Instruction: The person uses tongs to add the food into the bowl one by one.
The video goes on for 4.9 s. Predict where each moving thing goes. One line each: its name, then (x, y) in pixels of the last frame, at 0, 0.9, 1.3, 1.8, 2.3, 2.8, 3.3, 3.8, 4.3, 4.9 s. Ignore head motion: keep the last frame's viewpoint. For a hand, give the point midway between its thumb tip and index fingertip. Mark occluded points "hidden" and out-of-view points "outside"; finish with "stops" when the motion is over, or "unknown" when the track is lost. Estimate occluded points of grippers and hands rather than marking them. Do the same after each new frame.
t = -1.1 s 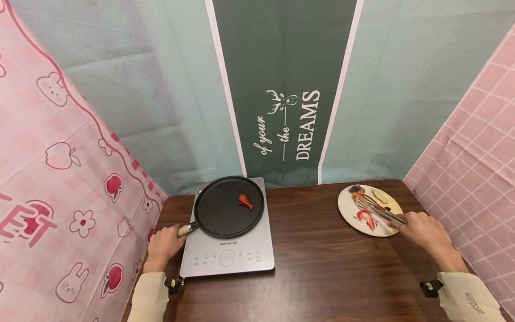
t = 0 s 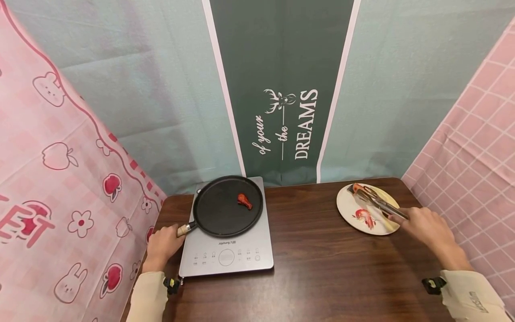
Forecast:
metal tongs: (384, 204) (382, 202) (381, 202) (378, 199) (374, 197) (371, 195) (367, 194) (363, 194) (358, 193) (351, 190)
orange toy chicken wing: (361, 191) (357, 188) (355, 186) (351, 184) (349, 181) (345, 179) (340, 178) (336, 178) (331, 177) (324, 175)
right hand: (401, 214) (398, 211) (397, 210) (394, 208) (391, 206) (388, 206) (383, 206) (380, 203) (373, 203) (366, 199)

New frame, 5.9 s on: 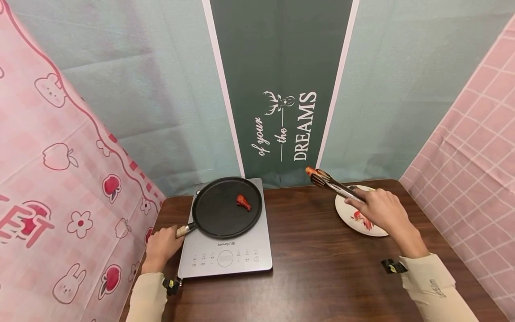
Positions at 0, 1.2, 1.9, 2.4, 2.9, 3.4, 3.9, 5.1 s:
metal tongs: (340, 189) (328, 184) (322, 184) (321, 184) (318, 183) (313, 184) (307, 184) (293, 186)
orange toy chicken wing: (314, 174) (303, 170) (296, 169) (296, 169) (292, 169) (288, 170) (281, 172) (266, 175)
right hand: (357, 201) (344, 194) (338, 194) (338, 196) (336, 197) (332, 198) (325, 196) (308, 193)

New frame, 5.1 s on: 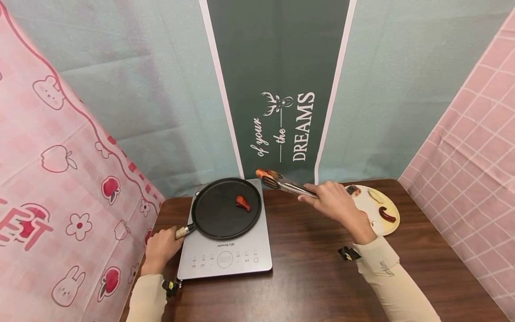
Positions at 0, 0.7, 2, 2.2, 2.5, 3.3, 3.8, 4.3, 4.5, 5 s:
metal tongs: (292, 187) (280, 188) (265, 195) (262, 196) (260, 200) (255, 206) (255, 211) stops
orange toy chicken wing: (265, 175) (254, 178) (238, 187) (236, 189) (233, 192) (229, 200) (231, 206) (232, 208) stops
right hand: (307, 193) (297, 196) (280, 203) (279, 206) (277, 209) (271, 215) (270, 219) (271, 222) stops

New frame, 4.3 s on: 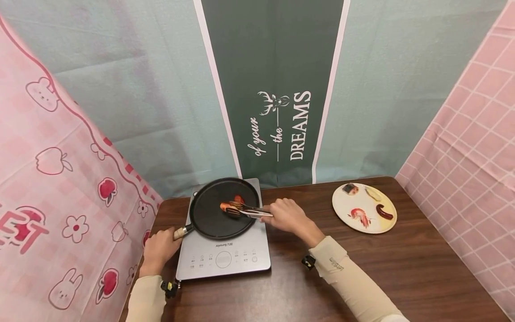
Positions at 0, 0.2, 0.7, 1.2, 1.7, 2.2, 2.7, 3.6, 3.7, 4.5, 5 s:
metal tongs: (253, 212) (253, 213) (253, 214) (254, 214) (254, 213) (253, 212) (255, 209) (268, 203) (271, 203) (290, 199) (303, 196)
right hand: (269, 221) (269, 222) (270, 224) (270, 224) (268, 220) (266, 218) (269, 215) (283, 211) (285, 210) (305, 207) (318, 205)

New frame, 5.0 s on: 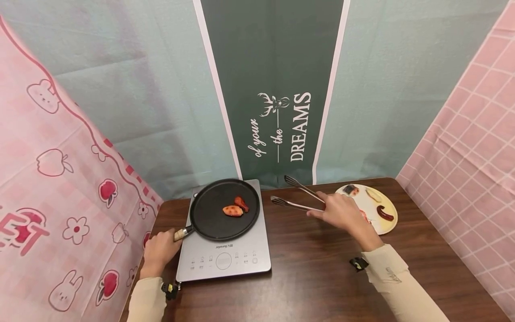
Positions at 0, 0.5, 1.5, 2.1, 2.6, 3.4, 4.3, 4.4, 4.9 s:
metal tongs: (303, 197) (318, 196) (341, 197) (358, 201) (363, 202) (377, 211) (385, 221) stops
right hand: (319, 206) (334, 208) (356, 207) (371, 209) (381, 212) (398, 218) (404, 227) stops

